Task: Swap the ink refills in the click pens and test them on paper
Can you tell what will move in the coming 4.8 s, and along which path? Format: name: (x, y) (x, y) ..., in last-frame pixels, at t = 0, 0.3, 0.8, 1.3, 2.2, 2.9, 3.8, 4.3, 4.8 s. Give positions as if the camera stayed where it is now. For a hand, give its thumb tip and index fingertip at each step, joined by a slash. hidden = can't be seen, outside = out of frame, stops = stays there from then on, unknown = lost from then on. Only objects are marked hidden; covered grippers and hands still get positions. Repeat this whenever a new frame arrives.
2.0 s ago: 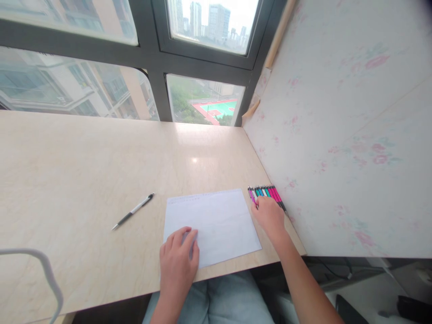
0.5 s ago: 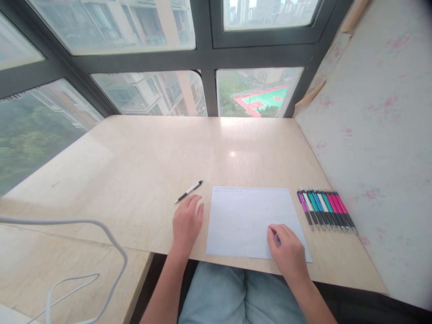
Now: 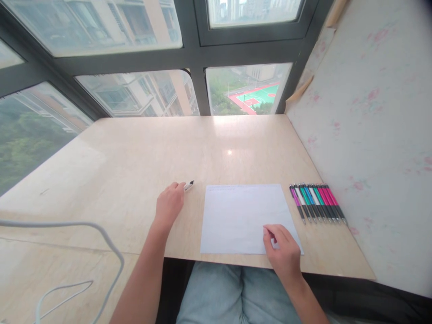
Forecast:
white click pen barrel with black clip: (188, 186) (191, 202) (235, 227) (236, 236) (230, 224) stops
black pen grip section: (196, 207) (209, 213) (257, 222) (255, 224) (251, 227) (250, 222) stops
left hand: (182, 191)/(186, 187) (195, 207)/(194, 202) (242, 228)/(236, 219) (241, 237)/(242, 232) (233, 225)/(234, 222) (231, 222)/(230, 218) stops
right hand: (269, 233)/(264, 231) (272, 228)/(270, 216) (267, 216)/(259, 218) (264, 216)/(258, 218) (255, 222)/(257, 237) (257, 225)/(257, 224) (257, 222)/(257, 230) (256, 222)/(255, 228) (255, 224)/(254, 227)

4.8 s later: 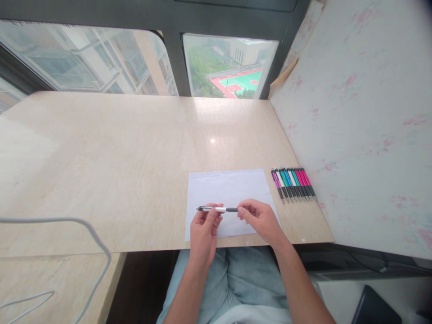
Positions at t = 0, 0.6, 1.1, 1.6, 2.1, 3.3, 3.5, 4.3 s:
white click pen barrel with black clip: (213, 209) (212, 209) (214, 208) (213, 207) (209, 207) (203, 203) stops
black pen grip section: (232, 210) (233, 209) (234, 208) (235, 206) (243, 206) (246, 179) (245, 181) (243, 182)
left hand: (214, 209)/(214, 206) (214, 210)/(214, 206) (215, 209)/(216, 205) (214, 208)/(214, 205) (210, 207)/(211, 205) (204, 204)/(203, 201) stops
right hand: (239, 209)/(238, 212) (241, 208)/(240, 210) (243, 205)/(241, 208) (241, 207)/(240, 205) (247, 209)/(246, 204) (250, 183)/(249, 182) (247, 185)/(248, 184) (245, 186)/(247, 187)

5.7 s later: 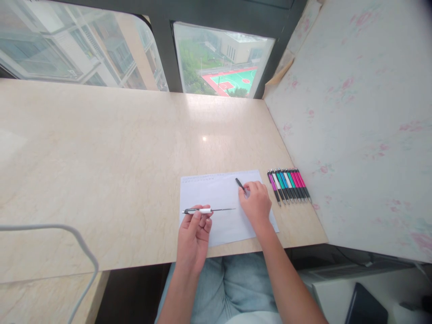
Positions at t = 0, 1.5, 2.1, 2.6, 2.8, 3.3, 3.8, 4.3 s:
right hand: (242, 189)/(244, 190) (242, 189)/(244, 190) (241, 190)/(242, 191) (242, 189)/(244, 190) (242, 188)/(244, 189) (241, 190)/(243, 190) (240, 191)/(242, 191) (238, 206)/(233, 203)

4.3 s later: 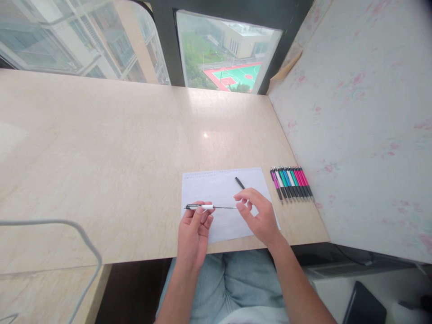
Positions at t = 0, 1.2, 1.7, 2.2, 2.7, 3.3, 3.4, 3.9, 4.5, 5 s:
white click pen barrel with black clip: (200, 207) (199, 209) (188, 208) (189, 208) (192, 207) (187, 207) (189, 207) (191, 208) (193, 209) (207, 214)
thin ink refill: (225, 208) (225, 210) (216, 205) (218, 207) (220, 208) (231, 204) (234, 204) (232, 188) stops
small metal pen spring: hidden (234, 210) (239, 203) (240, 188) stops
left hand: (202, 208)/(203, 204) (203, 209)/(201, 206) (191, 207)/(190, 205) (191, 207)/(191, 204) (195, 208)/(194, 205) (188, 207)/(190, 205) (189, 210)/(189, 205) (193, 208)/(194, 205) (196, 210)/(197, 206) (213, 216)/(213, 212)
right hand: (240, 204)/(236, 200) (236, 212)/(234, 215) (245, 205)/(243, 207) (243, 189)/(240, 182) (249, 202)/(244, 198) (246, 211)/(243, 215) (248, 211)/(246, 215) (238, 197)/(239, 201) (237, 208)/(230, 204) (224, 218)/(220, 209)

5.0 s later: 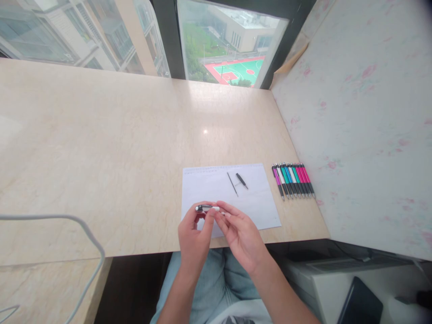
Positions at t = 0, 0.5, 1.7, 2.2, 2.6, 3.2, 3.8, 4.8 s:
white click pen barrel with black clip: (208, 209) (200, 207) (194, 205) (199, 206) (201, 209) (216, 214) (210, 213) (215, 213)
small white plastic click piece: hidden (228, 208) (226, 182) stops
left hand: (214, 211)/(214, 207) (207, 208)/(207, 206) (201, 205)/(202, 205) (197, 205)/(197, 196) (200, 209)/(200, 203) (227, 222)/(202, 200) (214, 216)/(196, 200) (219, 215)/(209, 207)
right hand: (225, 213)/(221, 204) (231, 208)/(228, 213) (231, 185)/(231, 183) (240, 210)/(235, 207) (236, 218)/(229, 216) (243, 214)/(231, 211) (244, 216)/(236, 212) (229, 227)/(223, 219)

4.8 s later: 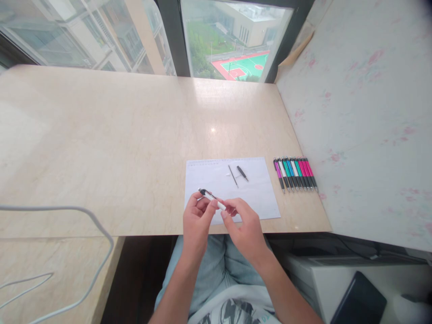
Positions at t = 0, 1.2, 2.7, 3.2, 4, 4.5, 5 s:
white click pen barrel with black clip: (213, 200) (220, 173) (217, 176) stops
left hand: (216, 201)/(208, 195) (209, 200)/(210, 196) (217, 205)/(220, 204) stops
right hand: (226, 213)/(221, 206) (226, 184)/(227, 187) (250, 194)/(247, 198) stops

